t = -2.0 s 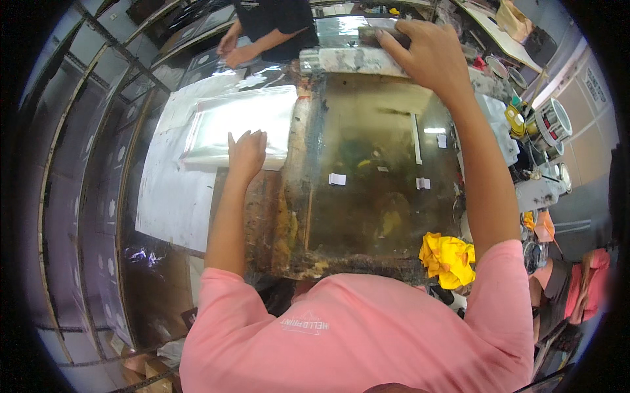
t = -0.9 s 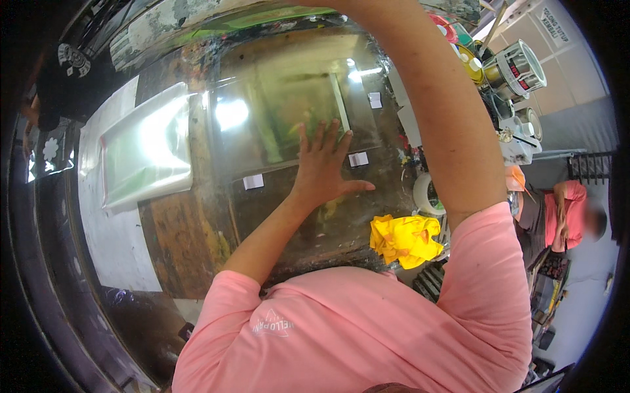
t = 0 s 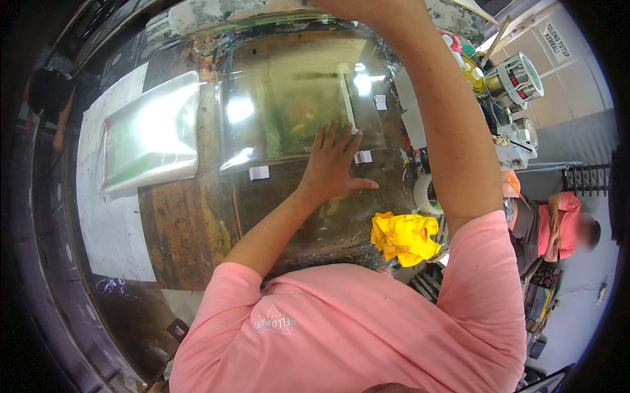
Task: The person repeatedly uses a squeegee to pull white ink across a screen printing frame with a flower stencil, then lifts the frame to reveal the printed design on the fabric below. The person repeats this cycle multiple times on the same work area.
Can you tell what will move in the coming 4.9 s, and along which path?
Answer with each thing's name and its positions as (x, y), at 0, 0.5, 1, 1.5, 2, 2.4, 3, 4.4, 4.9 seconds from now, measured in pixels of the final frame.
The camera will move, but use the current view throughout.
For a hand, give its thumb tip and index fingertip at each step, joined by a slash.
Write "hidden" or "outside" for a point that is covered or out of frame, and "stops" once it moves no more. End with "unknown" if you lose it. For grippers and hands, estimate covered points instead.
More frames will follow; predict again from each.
screen printing frame: (276, 14) (289, 20) (305, 88) (308, 97) (309, 96) (313, 94) (307, 17) (301, 31) (292, 29)
wooden squeegee: hidden hidden (311, 117) (311, 93) (305, 56) (325, 144) outside outside outside
clear plastic sheet: (297, 110) (293, 117) hidden hidden hidden hidden (305, 108) (260, 103) (179, 132)
left hand: (374, 188)/(358, 132) (376, 185)/(360, 131) (273, 161)/(229, 128) (282, 192)/(240, 155) (281, 189)/(232, 153) (274, 171)/(229, 141) (279, 178)/(236, 151) (140, 143)/(139, 151) (94, 176)/(96, 183)
right hand: outside outside (303, 126)/(311, 106) (292, 109)/(298, 93) (286, 67)/(296, 57) (304, 151)/(320, 130) outside outside outside

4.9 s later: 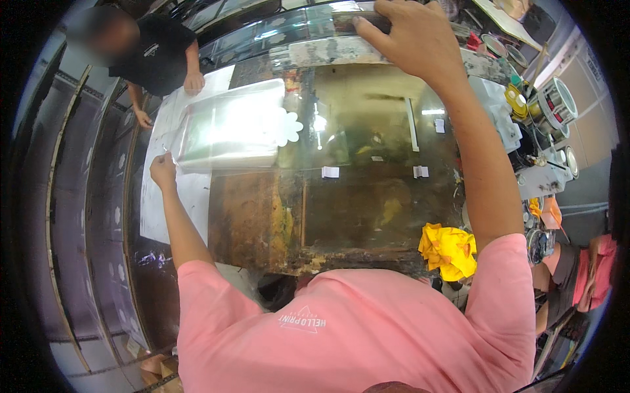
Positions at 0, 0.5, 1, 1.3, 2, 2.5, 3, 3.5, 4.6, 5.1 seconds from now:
screen printing frame: (369, 53) (363, 49) (368, 51) (366, 56) (376, 61) (381, 45) (374, 38) (370, 42) (372, 48) (372, 101)
wooden squeegee: (384, 24) (369, 21) (372, 24) (369, 27) (374, 31) hidden hidden hidden hidden (386, 124)
clear plastic sheet: (261, 128) (211, 137) (211, 138) (204, 137) (180, 105) (180, 105) (180, 105) hidden hidden hidden
clear plastic sheet: hidden hidden hidden hidden (232, 126) (351, 120) (366, 125) (366, 126) (367, 130) hidden
left hand: (166, 152)/(167, 159) (165, 174)/(170, 181) (172, 174)/(176, 178) (167, 184)/(169, 188) (234, 164)/(231, 148) (388, 153)/(376, 129) (424, 200)/(411, 150) (426, 196)/(413, 148) (427, 196)/(417, 150) (344, 155)/(314, 131)
right hand: (359, 23)/(390, 25) (366, 22)/(383, 4) (365, 26)/(386, 12) (361, 28)/(385, 20) (358, 27)/(389, 29) (353, 14)/(383, 16) (356, 1)/(387, 11) (356, 4)/(385, 11) (363, 8)/(390, 11) (372, 127)/(386, 114)

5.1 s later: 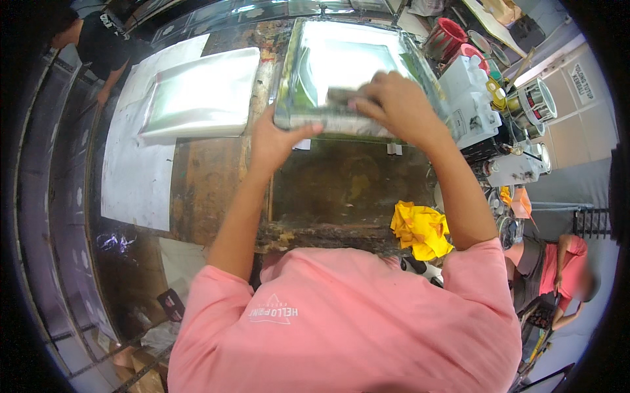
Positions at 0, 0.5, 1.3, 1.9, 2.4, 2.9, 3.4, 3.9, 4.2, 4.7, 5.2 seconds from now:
screen printing frame: (354, 75) (354, 90) (355, 90) (376, 58) (371, 6) (366, 28) (380, 34) (373, 30) (372, 24) (385, 14) (368, 9)
wooden squeegee: (366, 98) (359, 130) (362, 121) (388, 40) outside outside (369, 5) (365, 2) outside outside hidden
clear plastic sheet: hidden hidden hidden (359, 96) (350, 81) (205, 92) (105, 139) stops
clear plastic sheet: hidden hidden hidden hidden hidden hidden hidden hidden (196, 97) (208, 91) (343, 95)
left hand: (320, 126)/(290, 101) (316, 169)/(285, 129) (316, 164)/(282, 126) (317, 117)/(274, 85) (310, 103)/(288, 82) (152, 125)/(141, 113) (358, 122)/(358, 111) (262, 106)/(261, 97) (237, 106)/(227, 92) (259, 95)/(256, 92) (393, 172)/(383, 120)
right hand: (353, 100)/(367, 89) (345, 137)/(347, 120) (344, 127)/(350, 114) (353, 37)/(374, 31) outside outside/(373, 0) outside/(360, 5) outside/(367, 2) outside outside outside

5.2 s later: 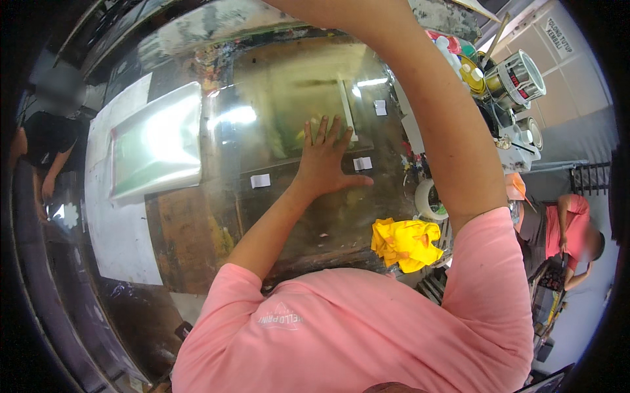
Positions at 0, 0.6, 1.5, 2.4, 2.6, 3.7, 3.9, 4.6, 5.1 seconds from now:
screen printing frame: (281, 18) (271, 23) (300, 105) (305, 101) (303, 99) (265, 6) (262, 21) (291, 34) (294, 44)
wooden squeegee: hidden hidden (318, 150) (305, 68) (320, 127) outside outside (284, 2) (281, 8)
clear plastic sheet: (290, 116) (297, 117) hidden hidden hidden (279, 108) (205, 133) hidden hidden
left hand: (365, 183)/(344, 127) (377, 189)/(358, 131) (279, 187)/(240, 158) (281, 194)/(236, 160) (279, 190)/(236, 159) (230, 139)/(207, 121) (161, 176)/(144, 163) unknown
right hand: outside outside (307, 166)/(312, 152) (287, 81)/(297, 70) (301, 141)/(312, 124) outside outside (267, 8)/outside (257, 15)/outside

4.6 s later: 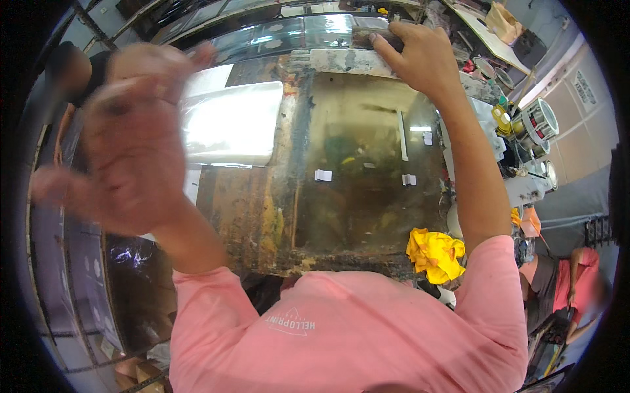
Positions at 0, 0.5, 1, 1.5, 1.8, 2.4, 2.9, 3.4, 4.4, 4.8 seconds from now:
screen printing frame: (386, 63) (387, 70) (390, 74) (387, 75) (378, 66) (376, 59) (380, 64) (379, 66) (377, 43) (382, 45)
right hand: (376, 40)/(397, 38) (370, 43)/(389, 37) (371, 42)/(394, 46) (366, 48)/(386, 43) (378, 47)/(395, 33) (377, 44)/(396, 30) (377, 46)/(394, 30) (378, 44)/(394, 28) (379, 17)/(403, 29) (375, 14)/(396, 23)

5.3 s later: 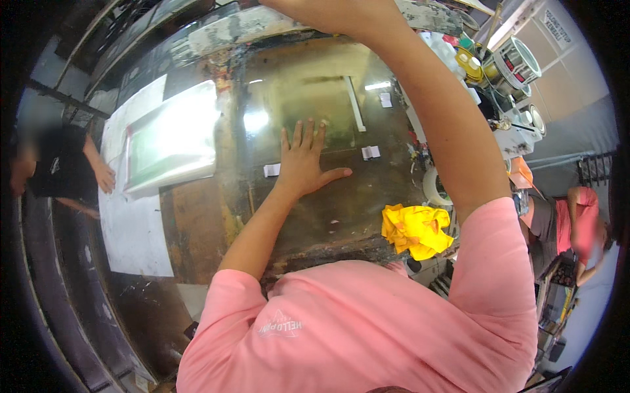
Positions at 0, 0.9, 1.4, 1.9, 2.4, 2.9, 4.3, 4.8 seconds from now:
screen printing frame: (300, 24) (279, 12) (315, 62) (318, 101) (320, 100) (321, 94) (290, 12) (311, 45)
wooden squeegee: hidden hidden (317, 30) (334, 155) (305, 41) (334, 142) outside (305, 16)
clear plastic sheet: (293, 116) (307, 109) (297, 121) hidden hidden hidden (209, 115) (145, 148)
left hand: (348, 171)/(319, 120) (389, 171)/(361, 118) (253, 108)/(230, 95) (294, 190)/(257, 159) (295, 190)/(251, 152) (288, 178)/(250, 150) (172, 169)/(154, 163) (215, 149)/(148, 123)
right hand: outside outside (281, 42)/(314, 22) (315, 170)/(321, 151) (288, 52)/(298, 46) (311, 149)/(325, 132) outside (275, 17)/(309, 13)

